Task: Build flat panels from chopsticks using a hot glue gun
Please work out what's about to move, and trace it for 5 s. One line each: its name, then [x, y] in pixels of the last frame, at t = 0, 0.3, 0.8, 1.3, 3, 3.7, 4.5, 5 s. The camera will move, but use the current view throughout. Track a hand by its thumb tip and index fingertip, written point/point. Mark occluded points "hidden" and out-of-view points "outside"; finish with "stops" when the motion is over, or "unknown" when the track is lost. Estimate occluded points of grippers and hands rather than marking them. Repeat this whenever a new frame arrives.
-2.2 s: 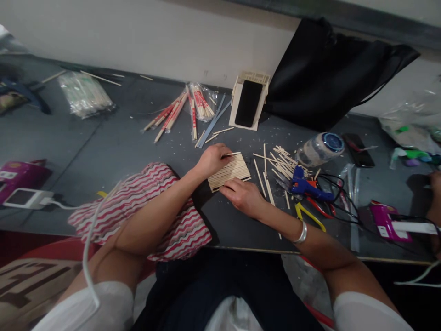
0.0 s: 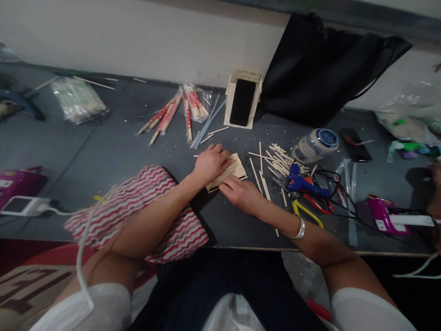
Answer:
blue hot glue gun: [299, 183] [299, 183] [299, 183] [299, 183] [282, 174] [271, 181] [270, 180] [276, 177]
single cut chopstick: [196, 156] [196, 156] [196, 156] [196, 156] [196, 156] [196, 156] [216, 150] [213, 143]
left hand: [232, 159]/[227, 158] [235, 163]/[228, 160] [236, 164]/[229, 159] [235, 164]/[231, 159] [224, 181]/[221, 164] [218, 162]/[218, 151] [216, 156]/[216, 152] unknown
right hand: [224, 188]/[222, 193] [225, 189]/[223, 193] [227, 187]/[224, 191] [238, 175]/[238, 180] [273, 178]/[277, 183] [260, 185]/[267, 180] [259, 183]/[269, 180] [264, 182]/[274, 178]

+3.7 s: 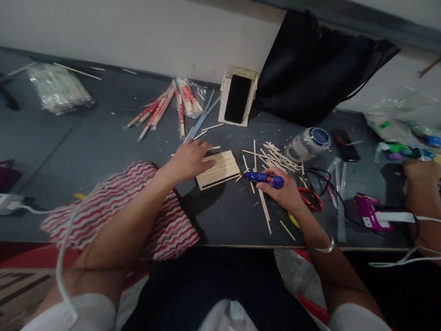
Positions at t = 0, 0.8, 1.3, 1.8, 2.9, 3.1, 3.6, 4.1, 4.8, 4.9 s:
blue hot glue gun: [264, 178] [264, 178] [269, 175] [225, 193] stops
single cut chopstick: [210, 149] [209, 147] [206, 140] [202, 132] [208, 149] [209, 152] hidden hidden [213, 153] [213, 153]
right hand: [253, 183]/[261, 178] [252, 181]/[262, 178] [258, 179]/[267, 176] [214, 203]/[226, 195] [212, 200]/[225, 196] stops

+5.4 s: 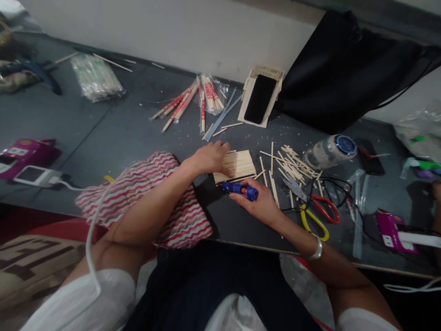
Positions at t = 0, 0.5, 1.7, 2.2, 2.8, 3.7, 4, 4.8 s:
blue hot glue gun: [239, 189] [240, 190] [308, 181] [299, 185] [303, 186] stops
single cut chopstick: [230, 151] hidden [235, 151] [241, 171] [238, 175] stops
left hand: [230, 176]/[228, 154] [230, 176]/[227, 154] [234, 160]/[233, 155] [244, 175]/[239, 177] [234, 174]/[231, 175] [232, 182]/[232, 182] stops
right hand: [229, 195]/[239, 194] [230, 197]/[239, 194] [288, 184]/[311, 169] [280, 178]/[278, 163] [253, 174]/[248, 177] [252, 174]/[250, 177] [254, 174]/[251, 178] [263, 167]/[258, 170]

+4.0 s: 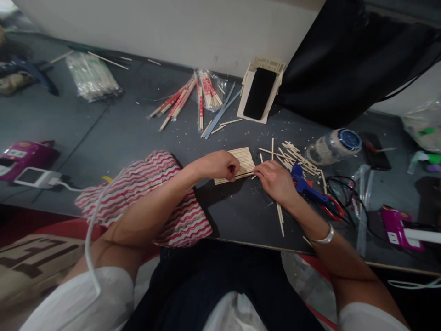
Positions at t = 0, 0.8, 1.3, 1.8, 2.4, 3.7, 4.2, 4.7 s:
left hand: [231, 179]/[229, 179] [231, 179]/[230, 179] [230, 178]/[229, 178] [230, 179]/[230, 178] [230, 178]/[229, 178] [223, 179]/[223, 177] [223, 179]/[223, 175] [221, 181]/[219, 176]
right hand: [255, 171]/[251, 176] [263, 164]/[258, 167] [259, 170]/[255, 174] [259, 171]/[255, 176] [264, 166]/[260, 171] [246, 172]/[248, 177] stops

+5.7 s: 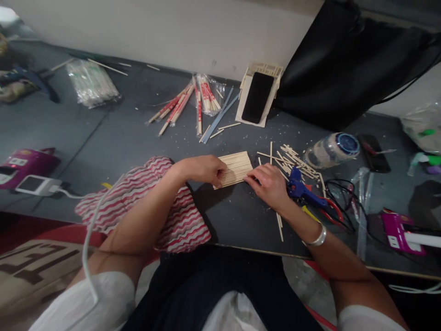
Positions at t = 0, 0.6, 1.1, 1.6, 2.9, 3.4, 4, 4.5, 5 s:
small bunch of cut chopsticks: hidden hidden hidden [267, 169] [246, 175] [233, 154] [238, 158] [239, 158] [243, 158]
left hand: [217, 185]/[216, 180] [215, 185]/[215, 182] [217, 182]/[215, 180] [238, 169]/[233, 168] [254, 164]/[249, 169] [237, 148]/[240, 150] [242, 153]/[244, 155] [244, 152]/[243, 154] [256, 157]/[249, 160]
right hand: [244, 176]/[246, 179] [264, 164]/[262, 170] [273, 192]/[277, 198] [269, 187]/[269, 194] [250, 180]/[244, 180] [245, 182]/[248, 158] [238, 187]/[245, 155] [240, 180]/[242, 157] [244, 184]/[254, 152]

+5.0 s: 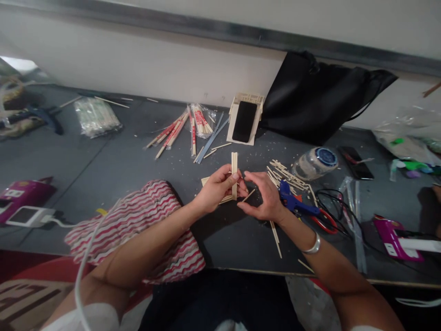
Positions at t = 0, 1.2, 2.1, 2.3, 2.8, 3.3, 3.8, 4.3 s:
small bunch of cut chopsticks: [234, 176] [242, 196] [241, 188] [242, 189] [236, 179] [236, 178] [237, 180] [230, 176]
single cut chopstick: hidden [275, 222] [275, 222] [275, 222] [275, 222] [273, 211] [243, 182] [234, 176]
left hand: [245, 174]/[240, 177] [255, 198]/[248, 202] [245, 198]/[233, 202] [247, 199]/[234, 203] [247, 183]/[240, 187] [244, 177]/[242, 182] [246, 179]/[244, 182] [236, 176]/[236, 177]
right hand: [237, 200]/[243, 170] [256, 173]/[256, 189] [255, 180]/[255, 187] [257, 180]/[259, 189] [276, 191]/[283, 202] [275, 222]/[279, 231] [241, 189]/[242, 195] [237, 193]/[240, 192]

